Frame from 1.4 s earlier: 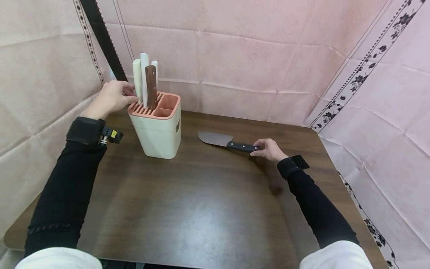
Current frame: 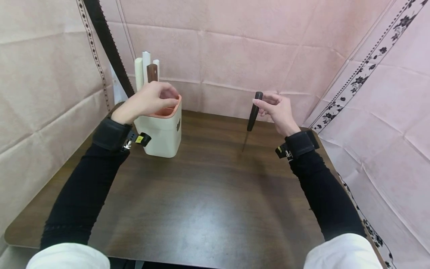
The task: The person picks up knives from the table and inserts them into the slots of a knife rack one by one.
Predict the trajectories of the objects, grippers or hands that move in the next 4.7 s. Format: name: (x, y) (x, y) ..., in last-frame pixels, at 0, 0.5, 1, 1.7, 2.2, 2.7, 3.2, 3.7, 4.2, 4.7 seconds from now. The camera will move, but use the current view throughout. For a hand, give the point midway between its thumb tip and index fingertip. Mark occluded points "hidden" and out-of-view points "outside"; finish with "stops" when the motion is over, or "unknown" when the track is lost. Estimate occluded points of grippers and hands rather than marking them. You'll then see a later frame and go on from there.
black-handled kitchen knife: (250, 127) (246, 127) (241, 128) (232, 129) (225, 130) (221, 130) (218, 130) (215, 128) (210, 122) (195, 97)
left hand: (176, 100) (190, 106) (193, 109) (195, 112) (198, 113) (201, 115) (209, 118) (217, 118) (213, 107) (195, 78)
right hand: (254, 99) (251, 98) (245, 98) (235, 99) (228, 100) (224, 100) (220, 99) (220, 97) (225, 91) (235, 102)

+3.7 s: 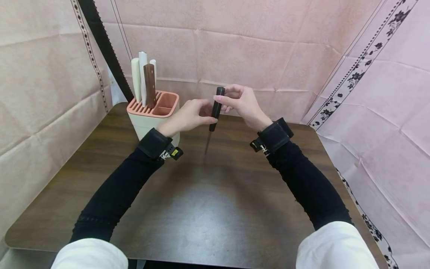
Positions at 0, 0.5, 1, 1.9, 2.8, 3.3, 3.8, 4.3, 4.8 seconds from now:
black-handled kitchen knife: (212, 127) (208, 121) (192, 96) (166, 66) (136, 58) (123, 54) (119, 58) (119, 61) (124, 75)
left hand: (215, 116) (210, 106) (192, 77) (161, 41) (129, 31) (116, 27) (112, 32) (111, 40) (118, 56)
right hand: (217, 95) (222, 89) (232, 100) (233, 107) (233, 109) (233, 111) (234, 113) (235, 115) (235, 118)

